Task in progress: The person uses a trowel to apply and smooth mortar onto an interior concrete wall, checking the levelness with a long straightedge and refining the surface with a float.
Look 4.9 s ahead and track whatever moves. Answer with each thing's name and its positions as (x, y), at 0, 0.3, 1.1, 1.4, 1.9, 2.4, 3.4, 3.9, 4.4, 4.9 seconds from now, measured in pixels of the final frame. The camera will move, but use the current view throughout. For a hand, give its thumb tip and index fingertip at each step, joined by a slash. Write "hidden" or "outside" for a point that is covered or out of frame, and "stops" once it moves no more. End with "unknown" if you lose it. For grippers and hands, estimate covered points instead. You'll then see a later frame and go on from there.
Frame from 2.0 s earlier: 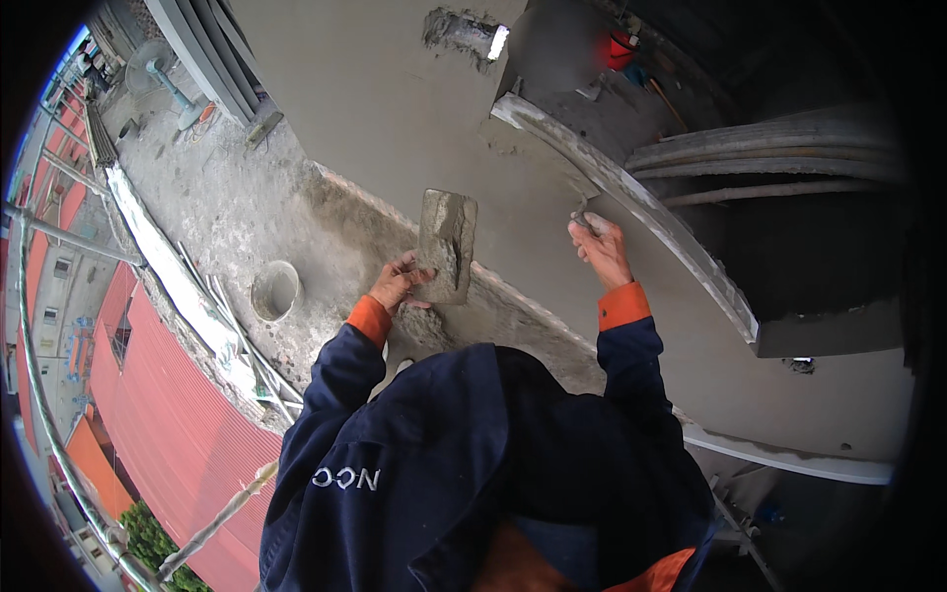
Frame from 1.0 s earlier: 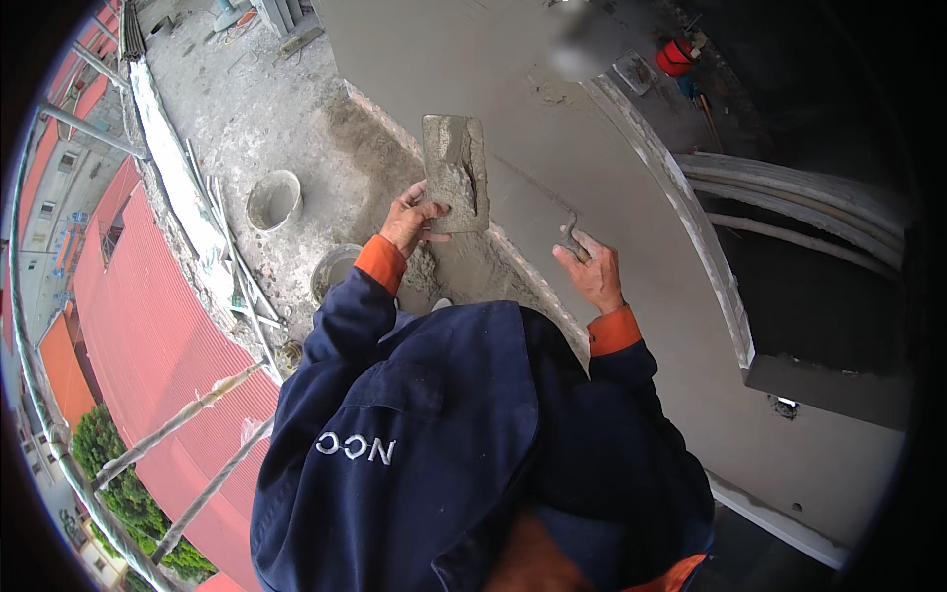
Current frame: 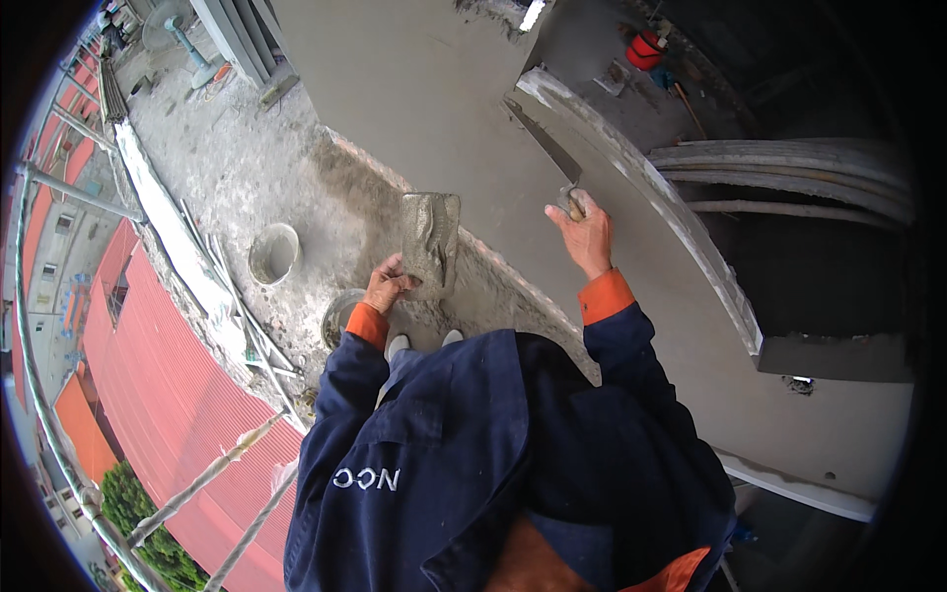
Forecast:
pointed steel trowel: (553, 151) (551, 139) (550, 152) (538, 160) (535, 142) (522, 130) (467, 283) (432, 269) (457, 193) (639, 151)
rectangular plastering float: (431, 244) (413, 252) (400, 261) (409, 257) (407, 261) (403, 264) (391, 270) (387, 286) (406, 249) (485, 207)
left hand: (416, 279)/(410, 257) (400, 287)/(398, 265) (393, 301)/(391, 280) (399, 296)/(399, 274) (397, 301)/(395, 278) (396, 305)/(394, 281) (390, 289)/(389, 278) (378, 310)/(377, 295) (378, 261)/(392, 242) (487, 208)/(461, 190)
right hand: (550, 208)/(568, 195) (552, 184)/(552, 193) (556, 200)/(557, 211) (542, 199)/(546, 212) (536, 181)/(546, 190) (527, 167)/(538, 187) (485, 304)/(487, 303) (434, 288)/(450, 271) (442, 268)/(451, 247) (640, 209)/(651, 192)

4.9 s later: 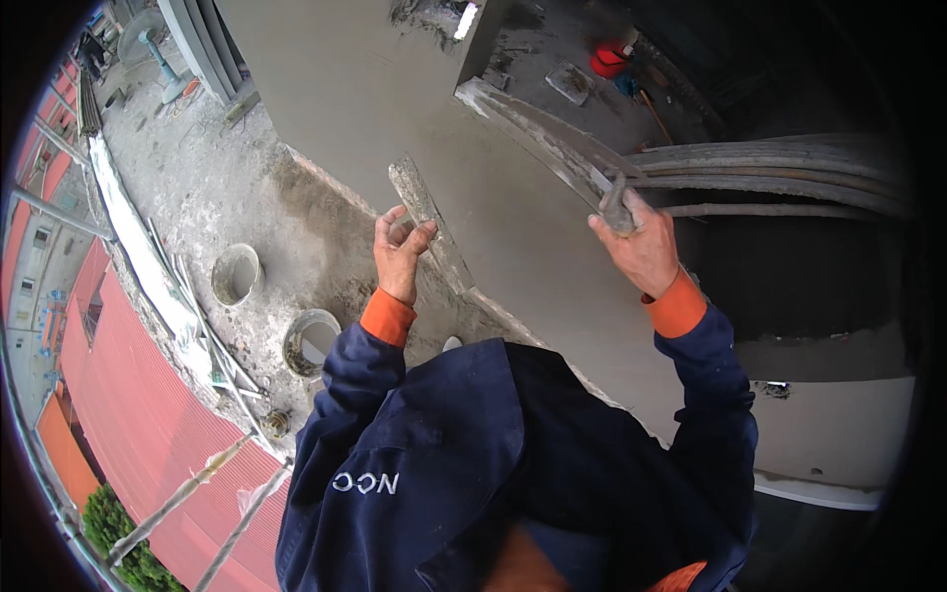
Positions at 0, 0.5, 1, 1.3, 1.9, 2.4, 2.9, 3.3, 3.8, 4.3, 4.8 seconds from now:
pointed steel trowel: (589, 160) (594, 135) (610, 135) (610, 133) (615, 134) stops
rectangular plastering float: (429, 225) (508, 176) (488, 146) (503, 177) (495, 185) (465, 167) (444, 133) (475, 187) (488, 181) (465, 172) (494, 151)
left hand: (430, 227)/(406, 208) (524, 176)/(473, 170) (503, 144)/(460, 141) (511, 170)/(473, 168) (505, 183)/(469, 175) (481, 174)/(448, 158) (465, 152)/(433, 134) (499, 197)/(466, 182) (515, 193)/(476, 176) (490, 181)/(453, 170) (514, 170)/(471, 155)
right hand: (591, 222)/(604, 203) (605, 201)/(596, 175) (607, 206)/(602, 181) stops

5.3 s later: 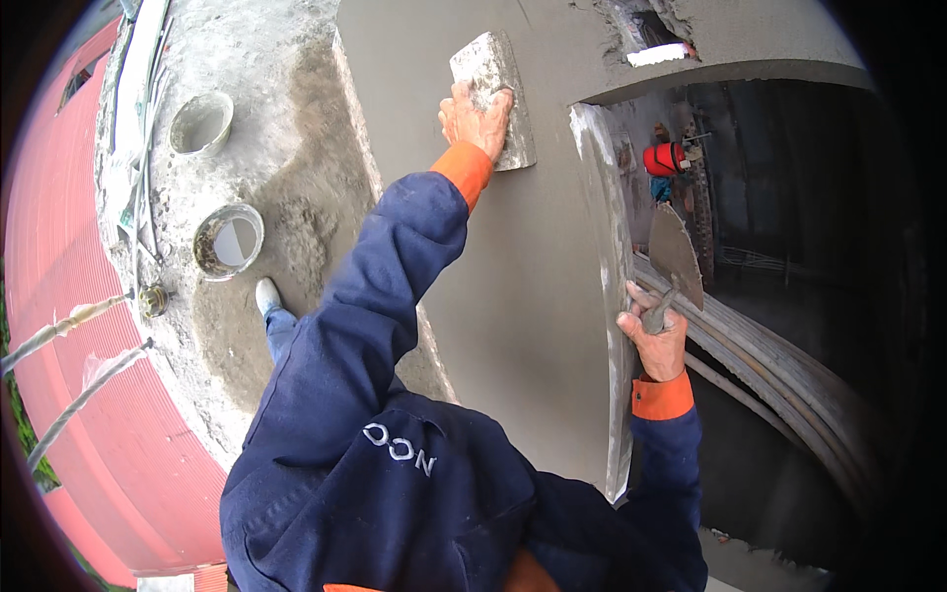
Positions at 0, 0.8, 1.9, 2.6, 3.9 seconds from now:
pointed steel trowel: (675, 262) (662, 252) (667, 240) (669, 241) (582, 352)
rectangular plastering float: (494, 101) (537, 274) (545, 215) (568, 323) (498, 267)
left hand: (516, 116)/(475, 98) (554, 280)/(515, 245) (564, 235)/(522, 196) (565, 341)/(542, 290) (503, 281)/(491, 205)
right hand: (617, 319)/(629, 289) (614, 317)/(626, 286) (616, 315)/(626, 283) (617, 314)/(626, 284) (604, 407)/(628, 383)

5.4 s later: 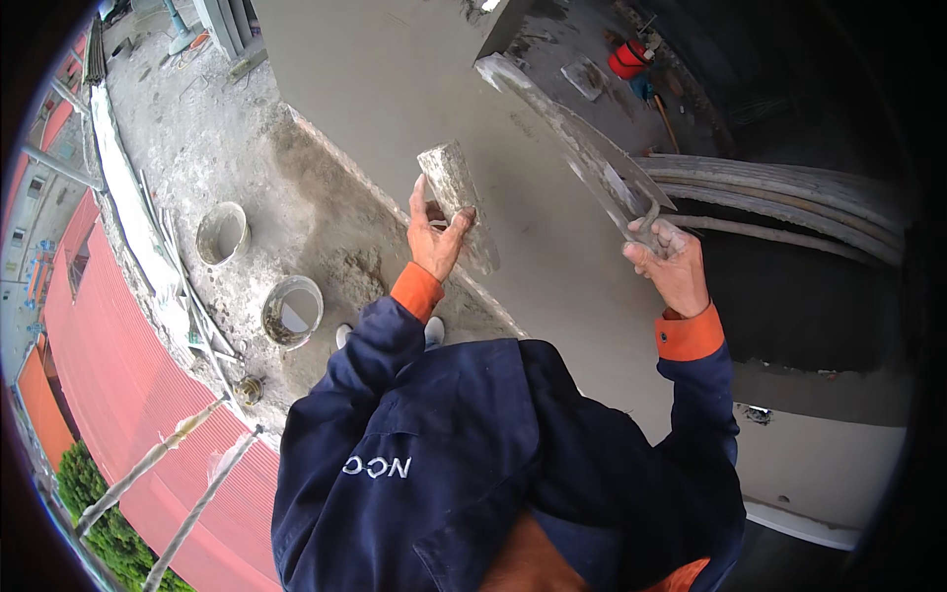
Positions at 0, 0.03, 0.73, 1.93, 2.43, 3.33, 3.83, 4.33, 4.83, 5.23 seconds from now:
pointed steel trowel: (621, 170) (633, 166) (608, 129) (624, 142) (615, 128) (619, 127) (574, 176) (483, 216) (462, 131) (494, 145)
rectangular plastering float: (457, 206) (467, 197) (498, 134) (502, 189) (569, 206) (416, 154) (408, 175) (389, 220) (363, 269) (382, 202)
left hand: (469, 217)/(428, 181) (480, 207)/(435, 176) (517, 131)/(460, 120) (513, 187)/(472, 168) (583, 232)/(541, 195) (415, 141)/(390, 154) (406, 169)/(388, 161) (386, 248)/(374, 196) (364, 282)/(354, 247) (390, 202)/(363, 179)
right hand: (624, 246)/(630, 229) (626, 235)/(634, 218) (615, 202)/(626, 192) (620, 207)/(630, 198) (616, 202)/(627, 192) (622, 202)/(632, 194) (585, 251)/(589, 229) (512, 259)/(525, 240) (454, 183)/(464, 181) (497, 198)/(499, 197)

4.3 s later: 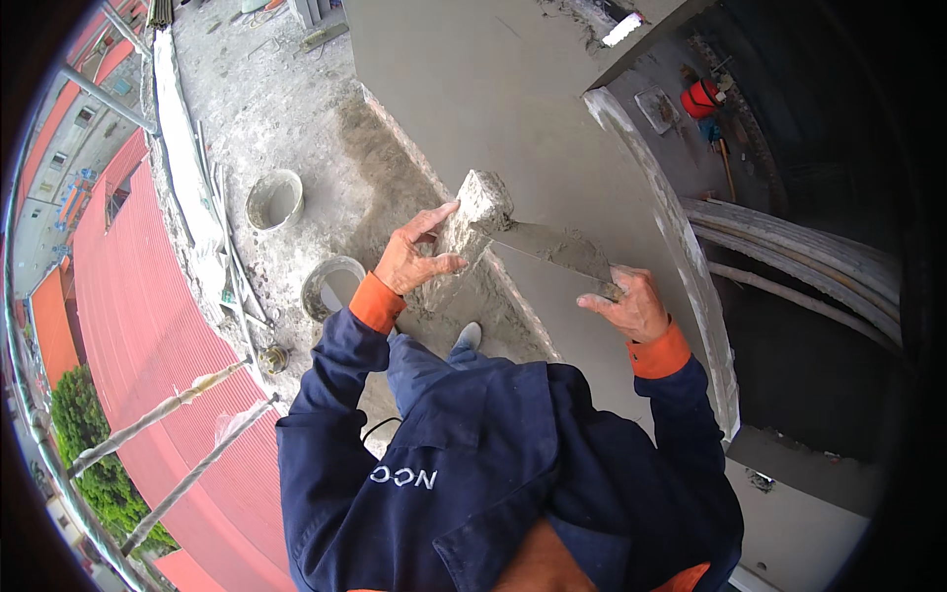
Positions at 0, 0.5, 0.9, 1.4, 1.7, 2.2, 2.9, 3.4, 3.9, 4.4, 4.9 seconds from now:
pointed steel trowel: (562, 250) (549, 154) (579, 176) (566, 326) (568, 338) (557, 336) (545, 343) (565, 364) (582, 404) (578, 417) (696, 338)
rectangular plastering float: (468, 234) (427, 273) (458, 210) (528, 128) (531, 128) (494, 53) (522, 192) (551, 201) (614, 287) (532, 278) (463, 321)
left hand: (461, 262)/(455, 206) (426, 287)/(420, 249) (467, 213)/(441, 182) (550, 136)/(503, 117) (544, 134)/(501, 110) (512, 62)/(471, 53) (536, 193)/(504, 169) (557, 195)/(518, 181) (627, 289)/(588, 265) (538, 268)/(506, 264) (463, 324)/(460, 312)
right hand: (582, 298)/(597, 281) (533, 206)/(542, 205) (574, 231)/(574, 228) (570, 368)/(577, 362) (572, 372)/(578, 366) (566, 370)/(573, 363) (562, 379)/(569, 367) (568, 401)/(574, 395) (568, 437)/(574, 433) (574, 446)/(579, 444) (699, 379)/(712, 368)

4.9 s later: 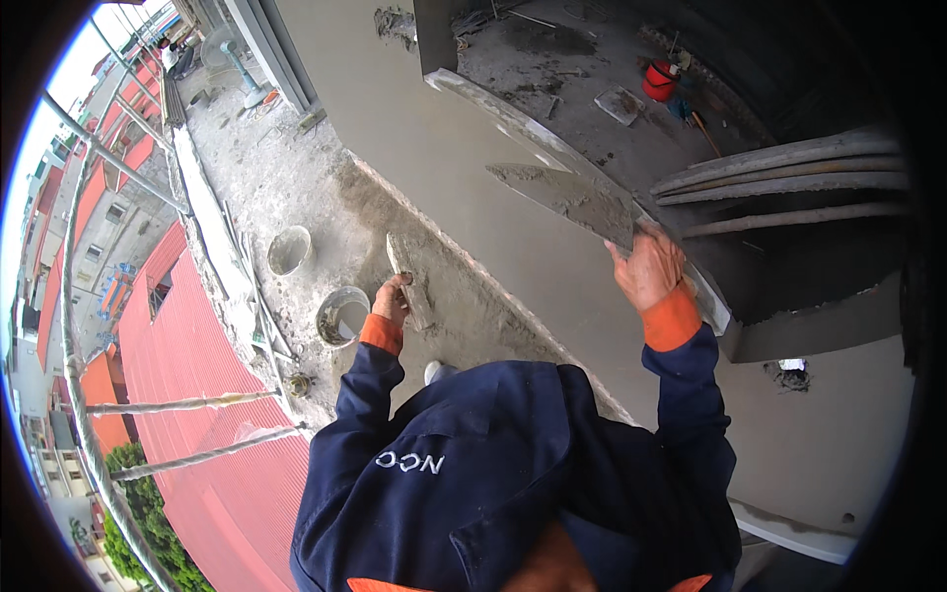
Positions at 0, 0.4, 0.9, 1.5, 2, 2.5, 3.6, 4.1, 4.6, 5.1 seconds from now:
pointed steel trowel: (580, 203) (550, 140) (569, 132) (403, 60) (335, 149) (362, 216) (359, 164) (360, 115) (323, 93) (314, 104)
rectangular plastering float: (410, 281) (389, 278) (374, 283) (301, 211) (297, 218) (318, 207) (344, 181) (341, 218) (350, 205) (358, 204)
long metal straightedge: (595, 181) (599, 186) (601, 167) (430, 138) (303, 175) (285, 201) (319, 185) (308, 205) (323, 171) (372, 179)
left hand: (406, 279)/(411, 279) (378, 276)/(387, 270) (367, 280)/(375, 274) (286, 241)/(324, 164) (299, 266)/(289, 212) (346, 243)/(298, 212) (305, 236)/(306, 205) (291, 262)/(299, 217) (297, 263)/(301, 215) (309, 248)/(319, 221)
right hand: (610, 246)/(624, 233) (575, 182)/(596, 161) (586, 174)/(610, 150) (396, 175)/(416, 149) (337, 229)/(348, 208) (344, 270)/(351, 223) (347, 213)/(373, 195) (351, 165)/(347, 183) (356, 228)/(354, 204) (418, 188)/(425, 182)

